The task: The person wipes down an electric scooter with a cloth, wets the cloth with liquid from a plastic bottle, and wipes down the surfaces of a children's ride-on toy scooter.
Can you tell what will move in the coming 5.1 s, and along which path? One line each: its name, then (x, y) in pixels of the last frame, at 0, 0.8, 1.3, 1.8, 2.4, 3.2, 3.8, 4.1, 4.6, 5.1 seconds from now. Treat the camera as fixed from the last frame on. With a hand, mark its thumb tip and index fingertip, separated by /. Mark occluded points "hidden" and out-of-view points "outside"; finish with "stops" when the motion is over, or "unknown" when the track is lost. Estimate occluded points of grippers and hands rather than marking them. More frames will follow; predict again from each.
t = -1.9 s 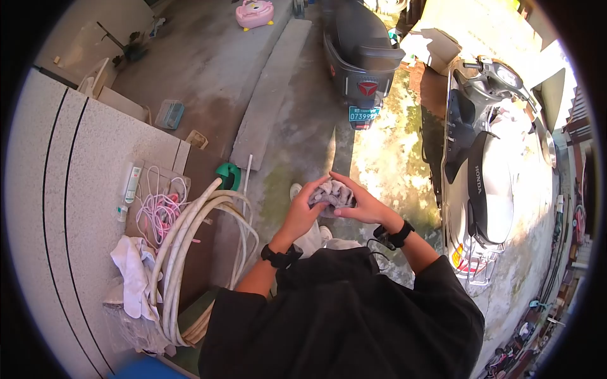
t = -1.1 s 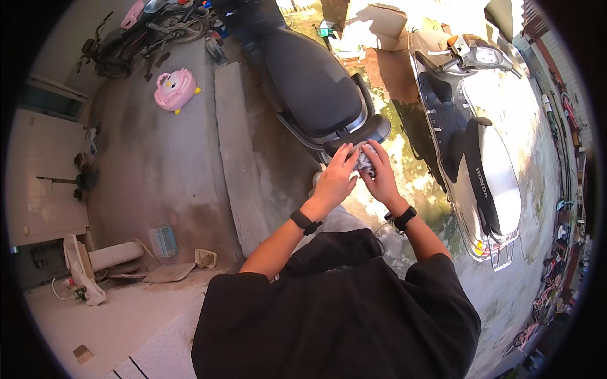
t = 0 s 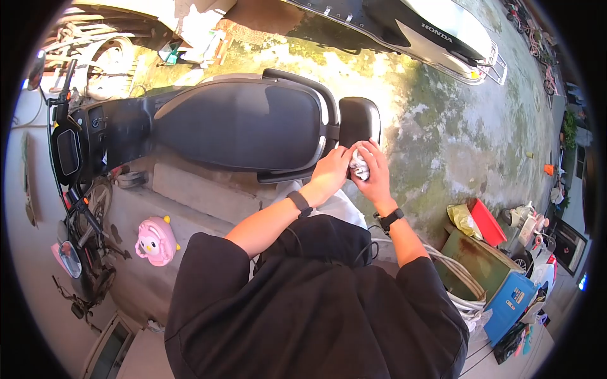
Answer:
grey-white cleaning cloth: (358, 165) (309, 184) (203, 158) (203, 127) (195, 147) (280, 164) (302, 119) (276, 152) (210, 156) (205, 124)
left hand: (345, 169)/(354, 149) (298, 188)/(305, 174) (198, 163)/(197, 150) (203, 131)/(198, 118) (192, 154)/(188, 143) (273, 170)/(277, 159) (294, 122)/(296, 114) (268, 159)/(274, 145) (203, 163)/(205, 152) (202, 129)/(203, 117)
right hand: (353, 172)/(358, 147) (308, 194)/(309, 171) (207, 163)/(197, 146) (205, 127)/(200, 115) (196, 149)/(188, 137) (282, 170)/(282, 152) (301, 127)/(304, 107) (278, 159)/(278, 140) (210, 161)/(205, 145) (210, 127)/(204, 111)

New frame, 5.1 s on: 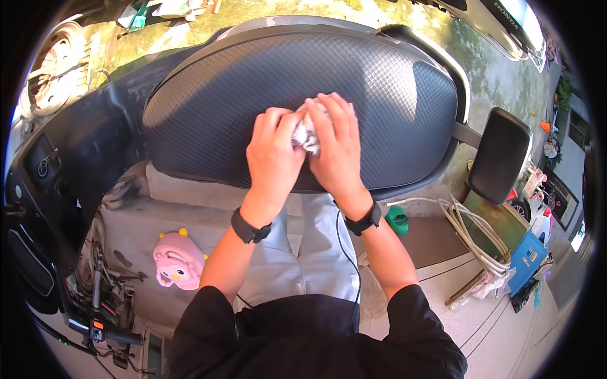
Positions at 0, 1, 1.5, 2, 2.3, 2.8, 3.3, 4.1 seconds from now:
grey-white cleaning cloth: (309, 131) (325, 69) (295, 187) (185, 135) (269, 105) (191, 184) (333, 188) (350, 316)
left hand: (295, 138)/(303, 115) (301, 79)/(307, 58) (282, 195)/(288, 173) (175, 153)/(170, 127) (252, 112)/(257, 89) (184, 193)/(177, 179) (323, 197)/(324, 187) (334, 337)/(341, 333)
right hand: (316, 135)/(308, 103) (326, 81)/(316, 42) (305, 190)/(291, 166) (191, 141)/(167, 113) (273, 114)/(269, 74) (189, 189)/(169, 166) (340, 188)/(328, 165) (350, 304)/(339, 291)

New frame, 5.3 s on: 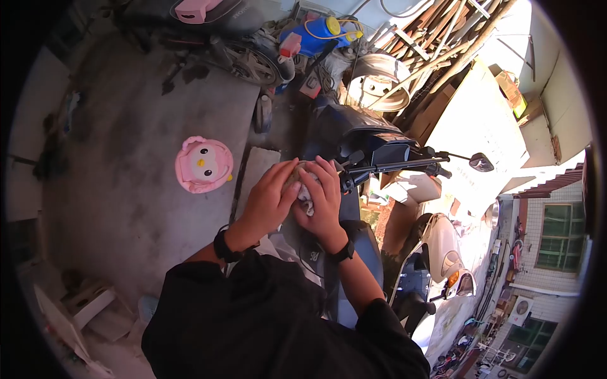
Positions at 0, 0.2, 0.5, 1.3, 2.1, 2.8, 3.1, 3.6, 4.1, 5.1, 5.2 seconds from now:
grey-white cleaning cloth: (304, 189) (323, 180) (327, 156) (311, 183) (331, 188) (342, 186) (312, 204) (315, 198) (315, 202) (417, 163) (424, 161)
left hand: (297, 183)/(296, 161) (312, 163)/(317, 157) (320, 140)/(331, 157) (289, 175)/(297, 166) (328, 187)/(334, 163) (334, 183)/(351, 162) (302, 196)/(322, 178) (306, 190)/(325, 173) (305, 190)/(325, 176) (407, 170)/(415, 156) (416, 169)/(423, 157)
right hand: (296, 197)/(302, 171) (309, 186)/(316, 157) (321, 159)/(327, 147) (292, 207)/(293, 199) (297, 212)/(310, 202) (310, 208)/(322, 192) (296, 229)/(297, 212) (302, 219)/(302, 204) (304, 222)/(305, 207) (402, 170)/(408, 159) (411, 168)/(416, 159)

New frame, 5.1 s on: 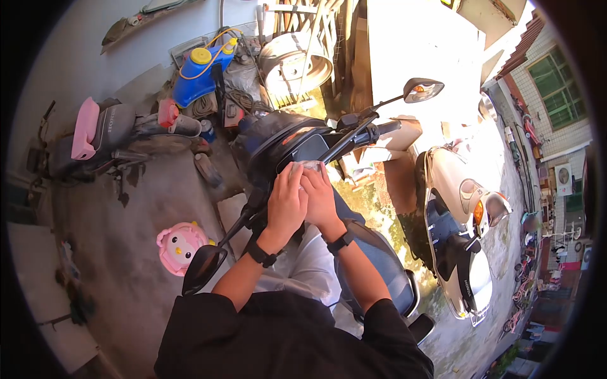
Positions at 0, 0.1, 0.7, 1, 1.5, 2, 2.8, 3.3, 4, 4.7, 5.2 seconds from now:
grey-white cleaning cloth: (311, 169) (323, 157) (313, 170) (307, 172) (335, 147) (303, 194) (325, 165) (308, 159) (320, 173) (320, 177) (285, 209)
left hand: (300, 188)/(301, 165) (316, 177)/(316, 154) (295, 188)/(294, 169) (296, 192)/(292, 170) (329, 167)/(325, 146) (320, 234)/(307, 205) (333, 199)/(321, 172) (324, 196)/(309, 172) (333, 205)/(321, 180) (335, 204)/(321, 179) (306, 247)/(292, 217)
right hand: (296, 190)/(295, 173) (311, 178)/(311, 161) (290, 188)/(291, 177) (291, 195)/(288, 179) (320, 164)/(325, 147) (301, 201)/(300, 189) (315, 174)/(320, 163) (301, 171)/(301, 160) (312, 186)/(314, 175) (309, 191)/(311, 178) (279, 228)/(279, 206)

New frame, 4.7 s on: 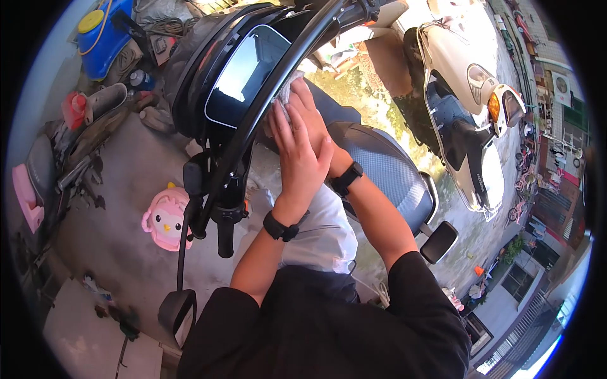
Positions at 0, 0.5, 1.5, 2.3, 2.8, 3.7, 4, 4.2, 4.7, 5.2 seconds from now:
grey-white cleaning cloth: (286, 97) (242, 188) (236, 251) (225, 253) (321, 246) (379, 200) (404, 204) (402, 216) (385, 210) (385, 216)
left hand: (326, 138)/(291, 103) (298, 241)/(257, 205) (283, 299)/(250, 276) (244, 289)/(221, 271) (320, 272)/(317, 253) (371, 205)/(379, 194) (395, 208)/(401, 201) (393, 221)/(400, 215) (378, 208)/(380, 204) (380, 214)/(384, 209)
right hand: (275, 124)/(273, 102) (246, 216)/(231, 182) (247, 263)/(238, 243) (236, 267)/(219, 253) (316, 259)/(318, 247) (372, 205)/(377, 197) (395, 209)/(401, 203) (389, 220)/(397, 215) (374, 210)/(379, 205) (380, 219)/(386, 215)

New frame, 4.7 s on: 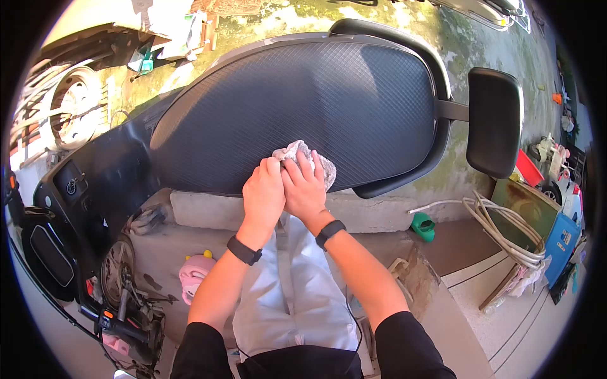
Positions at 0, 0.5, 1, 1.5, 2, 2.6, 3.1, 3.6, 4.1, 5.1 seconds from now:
grey-white cleaning cloth: (303, 161) (319, 167) (376, 202) (378, 332) (466, 347) (502, 310) (490, 318) (500, 314) (507, 336) (511, 323)
clear plastic bottle with green band: hidden hidden (495, 305) (495, 305) (495, 305) (495, 305) (495, 305) (498, 303) (511, 302) (517, 308)
left hand: (280, 173)/(275, 165) (299, 175)/(294, 165) (363, 213)/(364, 202) (372, 340)/(375, 325) (468, 346)/(475, 329) (502, 310)/(497, 306) (503, 313)/(499, 309) (501, 312)/(497, 306) (514, 310)/(514, 302) (516, 318)/(525, 307)
right hand: (278, 182)/(279, 166) (297, 189)/(303, 173) (364, 219)/(371, 208) (368, 342)/(377, 332) (467, 352)/(468, 351) (503, 310)/(507, 312) (491, 317)/(490, 320) (501, 313)/(501, 314) (509, 334)/(505, 338) (514, 321)/(513, 320)

